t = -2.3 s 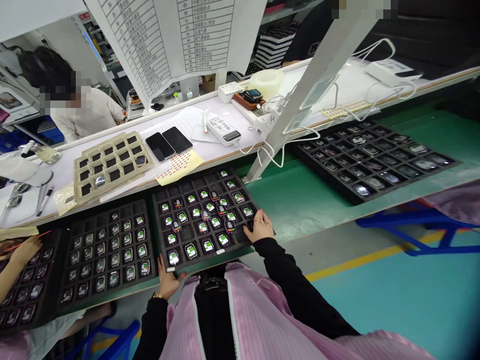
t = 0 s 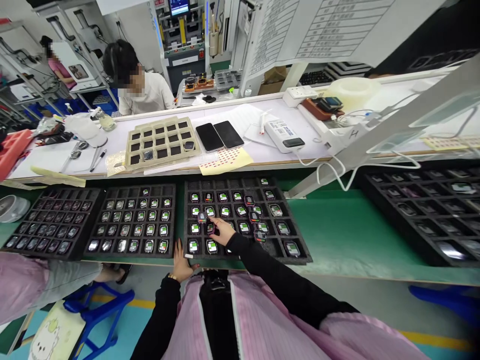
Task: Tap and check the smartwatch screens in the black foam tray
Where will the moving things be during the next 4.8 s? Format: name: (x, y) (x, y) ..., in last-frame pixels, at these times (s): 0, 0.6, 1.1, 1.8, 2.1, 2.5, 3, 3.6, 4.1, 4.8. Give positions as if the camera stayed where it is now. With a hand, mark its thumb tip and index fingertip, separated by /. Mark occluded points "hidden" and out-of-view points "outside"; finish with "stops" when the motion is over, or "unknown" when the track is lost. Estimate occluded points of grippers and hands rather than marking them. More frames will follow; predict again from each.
right hand: (212, 235)/(205, 217) (214, 211)/(212, 191) (228, 214)/(231, 193) (264, 224)/(259, 208) (260, 227)/(256, 214) (249, 218)/(251, 206) (275, 236)/(276, 225) (279, 241)/(273, 233) (264, 236)/(266, 225) (252, 222)/(255, 211)

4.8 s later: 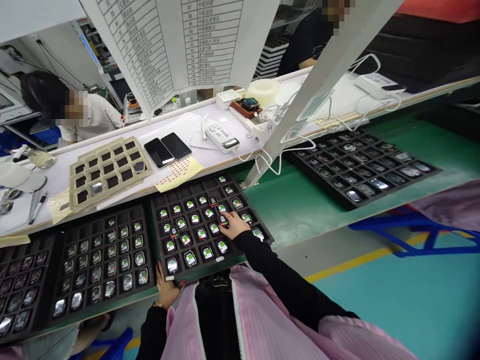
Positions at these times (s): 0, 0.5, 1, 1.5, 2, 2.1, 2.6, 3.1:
right hand: (220, 226)/(221, 213) (221, 223)/(222, 207) (227, 225)/(224, 212) (228, 233)/(224, 222) (227, 241)/(225, 228) stops

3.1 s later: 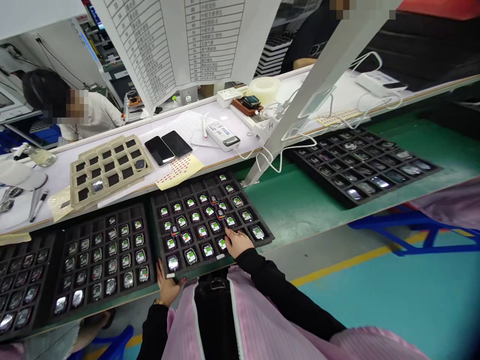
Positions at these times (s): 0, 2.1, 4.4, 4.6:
right hand: (227, 237)/(225, 229) (220, 220)/(216, 209) (213, 204)/(211, 192) (212, 205)/(209, 194)

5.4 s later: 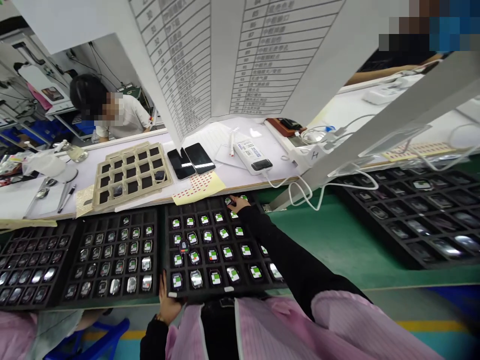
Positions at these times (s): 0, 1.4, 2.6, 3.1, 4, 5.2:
smartwatch: (184, 246) (184, 246) (184, 246) (185, 249) (203, 224) (198, 295)
left hand: (182, 296)/(166, 272) (183, 299)/(168, 273) (184, 301)/(171, 274) (182, 301)/(172, 274) (167, 297)/(168, 278) (190, 295)/(200, 291)
right hand: (227, 204)/(229, 200) (225, 207)/(224, 200) (190, 265)/(182, 248) (184, 256)/(180, 242) (200, 234)/(200, 223) (199, 300)/(199, 282)

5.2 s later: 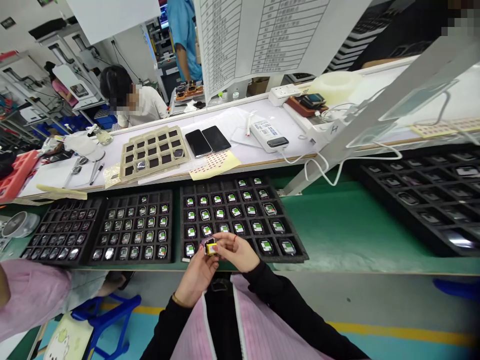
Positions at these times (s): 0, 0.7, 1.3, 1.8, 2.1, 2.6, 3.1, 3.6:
smartwatch: (211, 247) (220, 240) (230, 185) stops
left hand: (204, 245)/(212, 246) (226, 249)/(218, 230) (196, 248)/(191, 238) (175, 265)/(170, 259) (171, 259)/(170, 254) unknown
right hand: (213, 247)/(212, 238) (223, 248)/(218, 227) (226, 188)/(229, 181) (245, 189)/(245, 185) (296, 224)/(293, 225) unknown

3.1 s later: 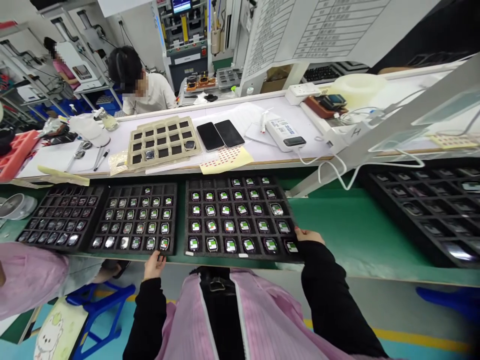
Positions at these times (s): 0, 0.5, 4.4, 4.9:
black foam tray of dim smartwatches: (137, 218) (138, 219) (131, 202) (131, 202)
thin white pen: (263, 121) (263, 121) (261, 129) (254, 132)
left hand: (155, 249)/(157, 250) (148, 242)/(154, 241) unknown
right hand: (296, 229)/(295, 234) (178, 227)/(180, 220) (256, 127)/(256, 125) (244, 120)/(249, 117)

